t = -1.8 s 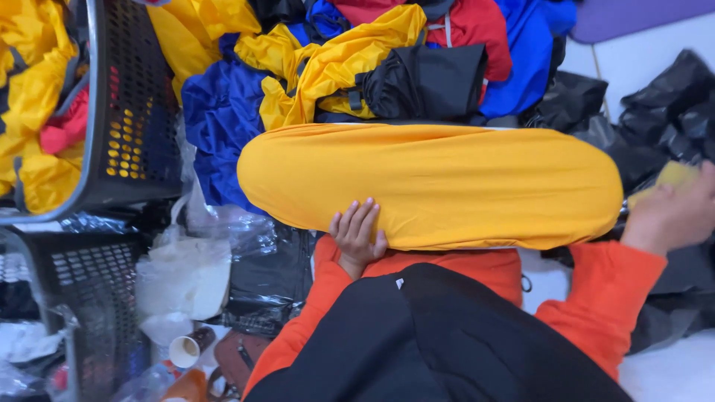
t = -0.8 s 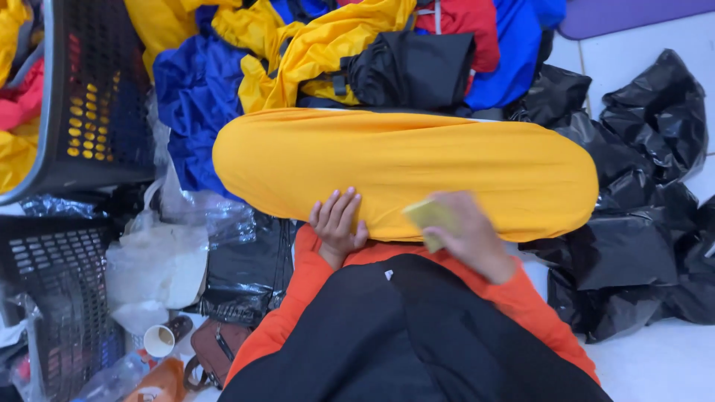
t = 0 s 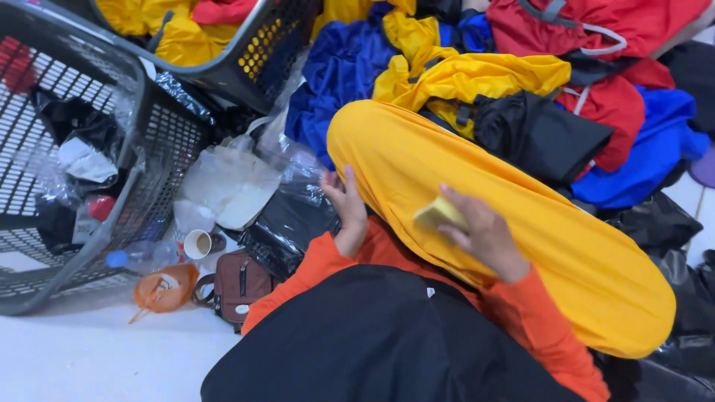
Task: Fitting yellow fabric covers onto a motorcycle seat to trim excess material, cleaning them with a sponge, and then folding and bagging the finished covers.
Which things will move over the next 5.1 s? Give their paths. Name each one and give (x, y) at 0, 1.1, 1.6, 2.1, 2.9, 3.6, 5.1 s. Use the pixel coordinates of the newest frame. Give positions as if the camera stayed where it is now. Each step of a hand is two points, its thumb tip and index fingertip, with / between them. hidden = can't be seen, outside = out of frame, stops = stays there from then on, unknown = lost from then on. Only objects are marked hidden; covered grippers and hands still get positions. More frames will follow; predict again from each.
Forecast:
yellow fabric seat cover with white trim: (503, 223) (449, 202) (474, 188) (474, 188) (535, 217) (567, 233) (577, 234)
yellow sponge: (441, 216) (334, 138) (363, 111) (403, 140) (518, 200) (549, 208) outside
black motorcycle seat: (500, 229) (462, 212) (472, 195) (472, 195) (515, 226) stops
left hand: (351, 167)/(329, 171) (335, 170)/(342, 166) (368, 247)/(368, 234) (352, 235)/(353, 218) (407, 179)/(405, 154) (432, 191)/(433, 164) (432, 190)/(435, 164)
right hand: (441, 228)/(455, 190) (380, 153)/(364, 142) (431, 161)/(424, 142) (420, 178)/(426, 161) (487, 219)/(506, 210) (506, 210)/(525, 190) (606, 255)/(621, 231)

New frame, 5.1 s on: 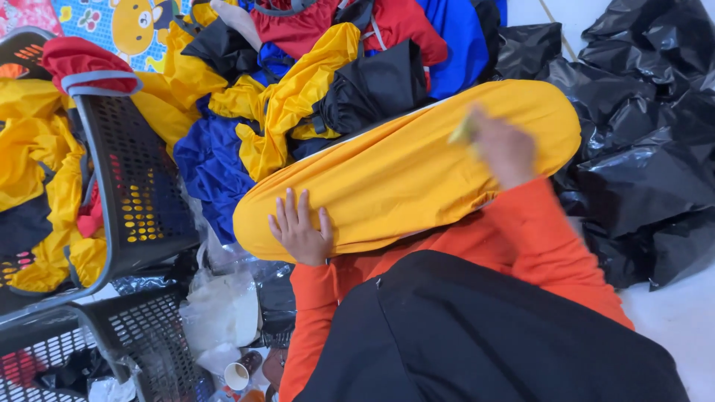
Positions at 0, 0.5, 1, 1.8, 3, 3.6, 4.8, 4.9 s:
yellow fabric seat cover with white trim: (408, 170) (415, 163) (404, 174) (406, 180) (408, 176) (431, 174) (511, 138) (515, 139)
yellow sponge: (466, 130) (393, 165) (619, 140) (541, 223) stops
black motorcycle seat: (408, 174) (408, 174) (405, 178) (407, 187) (403, 195) stops
left hand: (323, 208)/(307, 190) (321, 210)/(304, 190) (252, 244)/(245, 234) (242, 245)/(256, 236) (232, 207)/(230, 211) (294, 175)/(304, 178) (389, 197)/(390, 184) (381, 201)/(380, 185)
right hand: (481, 137)/(475, 111) (404, 166)/(394, 138) (624, 137)/(649, 111) (593, 142)/(610, 124) (376, 239)/(364, 224) (389, 231)/(385, 222) (633, 82)/(636, 81) (661, 75)/(665, 74)

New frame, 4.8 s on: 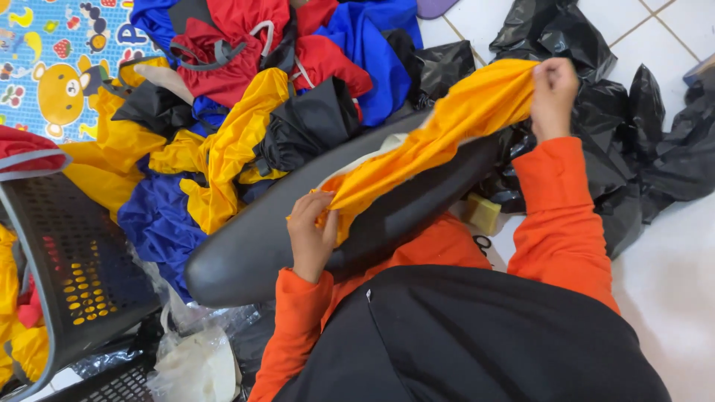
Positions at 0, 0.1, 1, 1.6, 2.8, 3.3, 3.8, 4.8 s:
yellow fabric seat cover with white trim: (430, 140) (429, 141) (338, 181) (333, 189) (369, 174) (384, 212) (333, 162) (356, 170)
left hand: (334, 213)/(331, 200) (323, 218)/(319, 202) (345, 226)/(347, 220) (288, 229)/(292, 229) (197, 279)/(192, 255) (185, 272)/(189, 256) (216, 284)/(214, 281) (366, 209)/(375, 192)
right hand: (537, 72)/(538, 71) (554, 64)/(557, 63) (424, 170)/(413, 156) (481, 160)/(468, 176) (596, 109)/(603, 107) (582, 104)/(598, 124) (520, 120)/(518, 106) (506, 167)/(500, 145)

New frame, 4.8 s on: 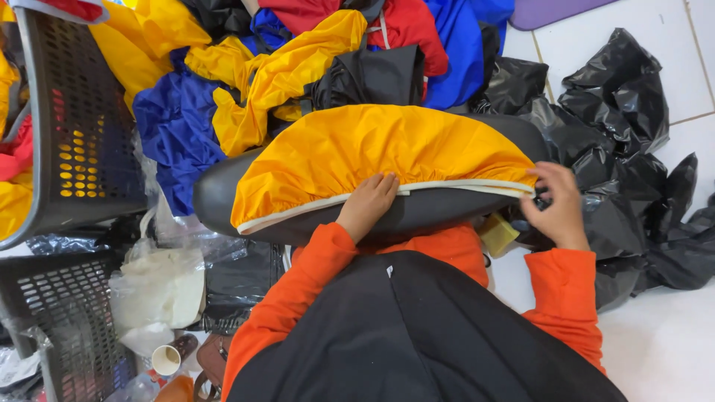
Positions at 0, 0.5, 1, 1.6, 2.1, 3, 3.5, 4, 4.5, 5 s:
yellow fabric seat cover with white trim: (385, 153) (390, 169) (390, 165) (385, 170) (385, 176) (374, 175) (380, 167) (368, 160) (362, 165) (356, 168)
yellow sponge: (497, 233) (497, 233) (621, 174) (463, 104) (506, 118) (411, 165) (381, 186) (332, 197) (309, 193) (282, 195)
left hand: (382, 194)/(398, 180) (420, 230)/(436, 193) (427, 236)/(440, 199) (396, 250)/(393, 227) (420, 241)/(427, 206) (414, 239)/(425, 205) (375, 228)/(368, 206) (362, 221)/(358, 205) (353, 227)/(354, 212) (290, 219)/(267, 215)
right hand: (528, 198)/(531, 176) (525, 240)/(543, 214) (640, 182)/(648, 163) (452, 112)/(470, 90) (498, 126)/(518, 116) (414, 163)/(426, 150) (385, 184)/(383, 164) (334, 192)/(334, 171) (310, 190)/(317, 168) (284, 197)/(286, 175)

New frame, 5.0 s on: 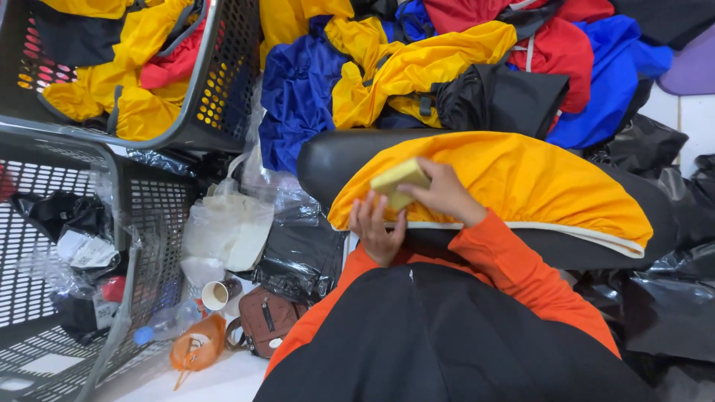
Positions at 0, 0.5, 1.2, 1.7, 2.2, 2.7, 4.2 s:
yellow fabric seat cover with white trim: (489, 184) (491, 187) (489, 180) (491, 194) (464, 197) (460, 192) (476, 177)
yellow sponge: (400, 183) (391, 179) (627, 194) (631, 215) (636, 224) (630, 214) (630, 214)
black motorcycle seat: (486, 199) (486, 199) (486, 199) (512, 213) (472, 195) stops
left hand: (404, 209)/(387, 197) (402, 210)/(360, 197) (487, 249)/(504, 226) (463, 244)/(476, 233) (333, 223)/(307, 218) (298, 216)/(315, 211) (466, 225)/(474, 198)
right hand: (403, 186)/(412, 166) (396, 178)/(408, 162) (626, 197)/(655, 207) (640, 219)/(665, 231) (661, 234)/(690, 237) (590, 243)/(612, 244) (481, 222)/(485, 198)

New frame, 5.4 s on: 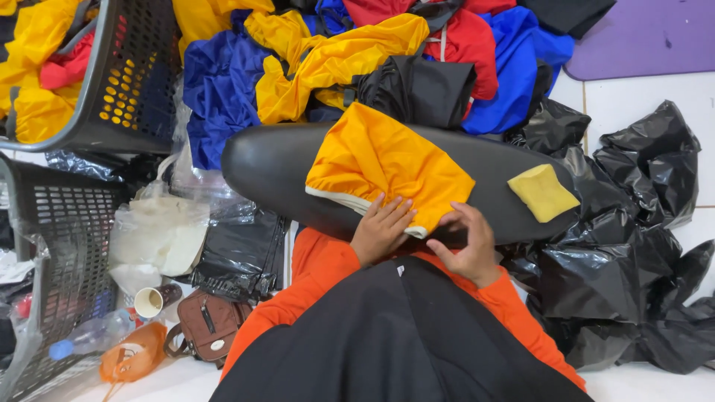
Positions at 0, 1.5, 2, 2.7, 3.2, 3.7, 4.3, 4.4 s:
yellow fabric seat cover with white trim: (389, 170) (382, 183) (383, 191) (384, 190) (388, 190) (393, 190) (439, 173) (443, 208)
left hand: (412, 231)/(416, 209) (368, 232)/(365, 207) (342, 190)/(310, 159) (353, 194)/(352, 163) (367, 208)/(365, 171) (354, 198)/(341, 165) (382, 225)/(388, 186) (392, 220)/(391, 201)
right hand: (428, 241)/(453, 199) (394, 230)/(385, 197) (426, 192)/(419, 198) (430, 175)/(440, 201) (398, 200)/(400, 166) (449, 189)/(451, 180) (442, 213)/(457, 180) (449, 221)/(466, 182)

